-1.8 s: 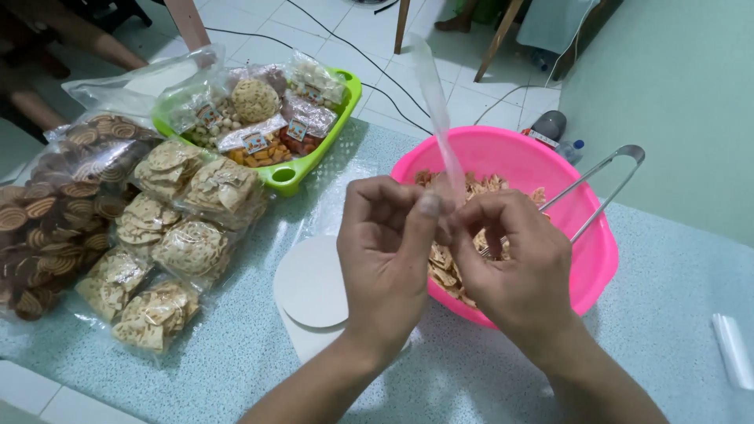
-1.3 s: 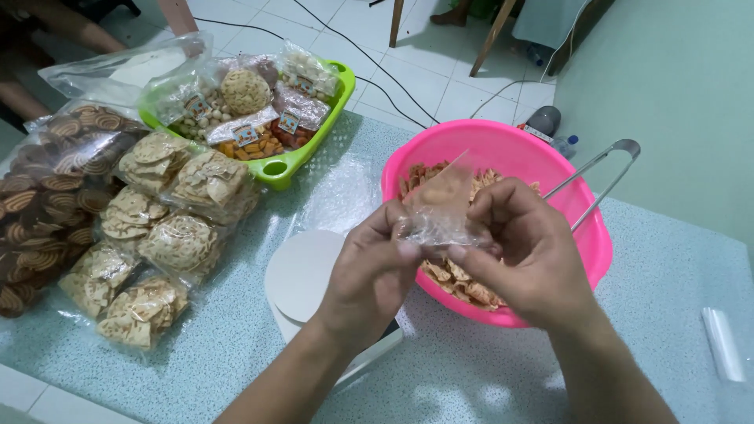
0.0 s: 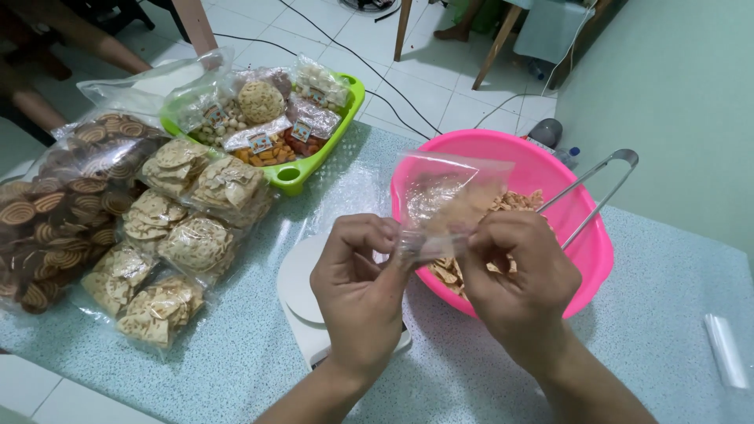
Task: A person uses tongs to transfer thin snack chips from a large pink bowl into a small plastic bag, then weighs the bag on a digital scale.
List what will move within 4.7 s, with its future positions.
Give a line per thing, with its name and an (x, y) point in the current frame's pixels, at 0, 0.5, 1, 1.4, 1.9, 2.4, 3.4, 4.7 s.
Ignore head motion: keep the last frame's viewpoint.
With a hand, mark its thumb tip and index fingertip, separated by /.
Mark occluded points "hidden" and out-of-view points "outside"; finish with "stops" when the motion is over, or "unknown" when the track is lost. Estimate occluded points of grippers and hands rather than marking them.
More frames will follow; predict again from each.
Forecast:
small clear plastic bag: (450, 205) (439, 223) (475, 218) (433, 219) (427, 239) (465, 235) (397, 224) (375, 234)
metal tongs: (577, 203) (577, 203) (577, 203) (577, 203) (577, 203) (577, 203) (577, 203) (593, 205)
left hand: (415, 241)/(391, 249) (418, 254)/(397, 263) (467, 306)/(385, 234) (405, 232)/(383, 231) (427, 262)/(421, 269) (440, 269)/(412, 248) (377, 220)/(378, 202) (368, 221)/(366, 213)
right hand: (463, 231)/(478, 245) (446, 255)/(468, 260) (525, 235)/(542, 243) (448, 257)/(457, 266) (464, 248)/(454, 243) (488, 218)/(520, 237) (662, 157)/(670, 139) (614, 242)/(621, 186)

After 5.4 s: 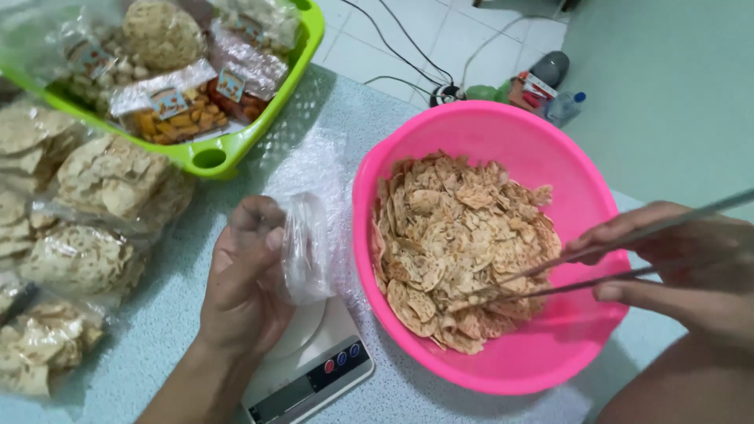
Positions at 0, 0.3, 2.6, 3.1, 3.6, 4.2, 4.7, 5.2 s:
small clear plastic bag: (292, 247) (307, 285) (278, 278) (273, 260) (284, 261) (295, 255) (286, 252) (338, 309)
metal tongs: (619, 257) (633, 239) (572, 228) (626, 232) (629, 217) (598, 210) (663, 198) (594, 257)
thin tan snack chips: hidden hidden hidden hidden hidden hidden (474, 217) (387, 278)
left hand: (281, 239)/(274, 220) (301, 294)/(294, 247) (280, 271)/(261, 256) (259, 244)/(247, 214) (272, 256)/(260, 226) (279, 256)/(283, 232) (278, 249)/(268, 235) (336, 299)/(340, 287)
right hand: (602, 299)/(598, 240) (696, 232)/(668, 220) (587, 223)/(619, 178) (557, 248)/(577, 200) (561, 237)/(568, 209) (537, 239)/(545, 215) (691, 175)/(713, 153) (682, 240)/(677, 199)

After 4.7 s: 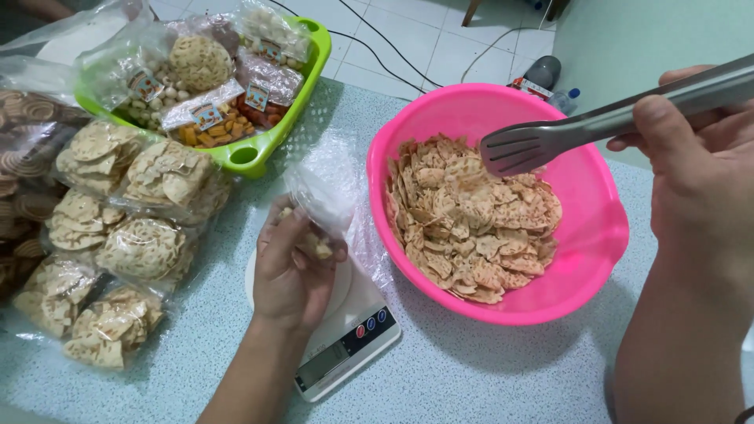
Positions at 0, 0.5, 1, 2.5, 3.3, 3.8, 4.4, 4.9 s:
small clear plastic bag: (316, 217) (365, 254) (369, 242) (320, 220) (361, 240) (318, 225) stops
metal tongs: (624, 119) (571, 163) (561, 197) (564, 126) (559, 181) (617, 148) (618, 122) (613, 133)
thin tan snack chips: (474, 174) (404, 228) (358, 238) hidden hidden hidden hidden hidden
left hand: (309, 213)/(299, 204) (362, 243)/(365, 237) (386, 252)/(370, 218) (331, 227)/(309, 205) (374, 248)/(359, 229) (318, 232)/(308, 216) (320, 230)/(307, 214) (320, 227)/(313, 218)
right hand: (648, 100)/(663, 81) (637, 140)/(633, 113) (586, 194)/(621, 154) (533, 136)/(540, 128) (625, 172)/(614, 148) (667, 131)/(688, 96) (563, 162)/(582, 104) (557, 164)/(571, 122)

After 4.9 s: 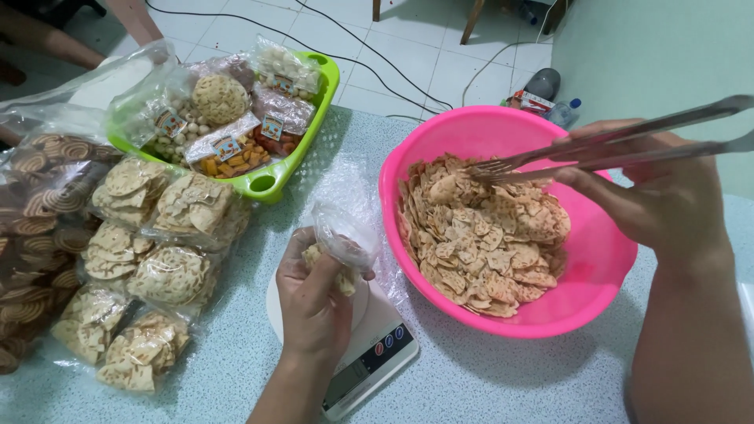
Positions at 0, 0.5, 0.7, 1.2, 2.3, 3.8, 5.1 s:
small clear plastic bag: (338, 247) (366, 256) (367, 262) (384, 275) (370, 276) (351, 254) (332, 268)
metal tongs: (613, 147) (591, 161) (551, 194) (550, 214) (544, 230) (584, 145) (582, 150)
thin tan snack chips: (457, 186) (448, 186) (386, 232) (370, 276) hidden hidden hidden
left hand: (337, 248)/(330, 239) (375, 263)/(363, 252) (378, 265)/(365, 248) (399, 304)/(383, 247) (415, 290)/(360, 236) (331, 247)/(341, 223) (348, 281)/(324, 247)
right hand: (561, 178)/(571, 139) (652, 146)/(632, 125) (571, 194)/(559, 170) (556, 224)/(561, 182) (532, 257)/(545, 191) (558, 170)/(565, 126) (534, 174)/(549, 148)

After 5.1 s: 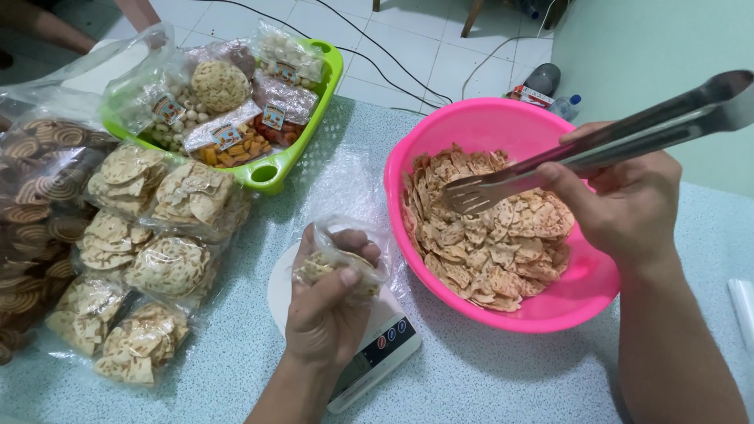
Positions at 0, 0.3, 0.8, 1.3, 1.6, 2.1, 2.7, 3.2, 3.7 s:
small clear plastic bag: (339, 261) (346, 261) (390, 279) (381, 272) (376, 263) (347, 255) (335, 254) (338, 257) (375, 267)
metal tongs: (595, 146) (612, 151) (594, 219) (579, 225) (588, 207) (619, 129) (597, 175) (608, 135) (620, 141)
left hand: (356, 275)/(332, 240) (359, 277)/(340, 240) (398, 302)/(395, 271) (409, 298)/(384, 248) (389, 289)/(376, 241) (358, 264)/(342, 230) (350, 253)/(336, 232) (340, 253)/(331, 233) (375, 276)/(374, 244)
right hand: (545, 169)/(561, 143) (641, 136)/(643, 117) (618, 217)/(628, 175) (585, 234)/(602, 186) (644, 215)/(641, 152) (602, 127)/(615, 109) (541, 224)/(553, 156) (553, 162)/(567, 141) (648, 115)/(669, 92)

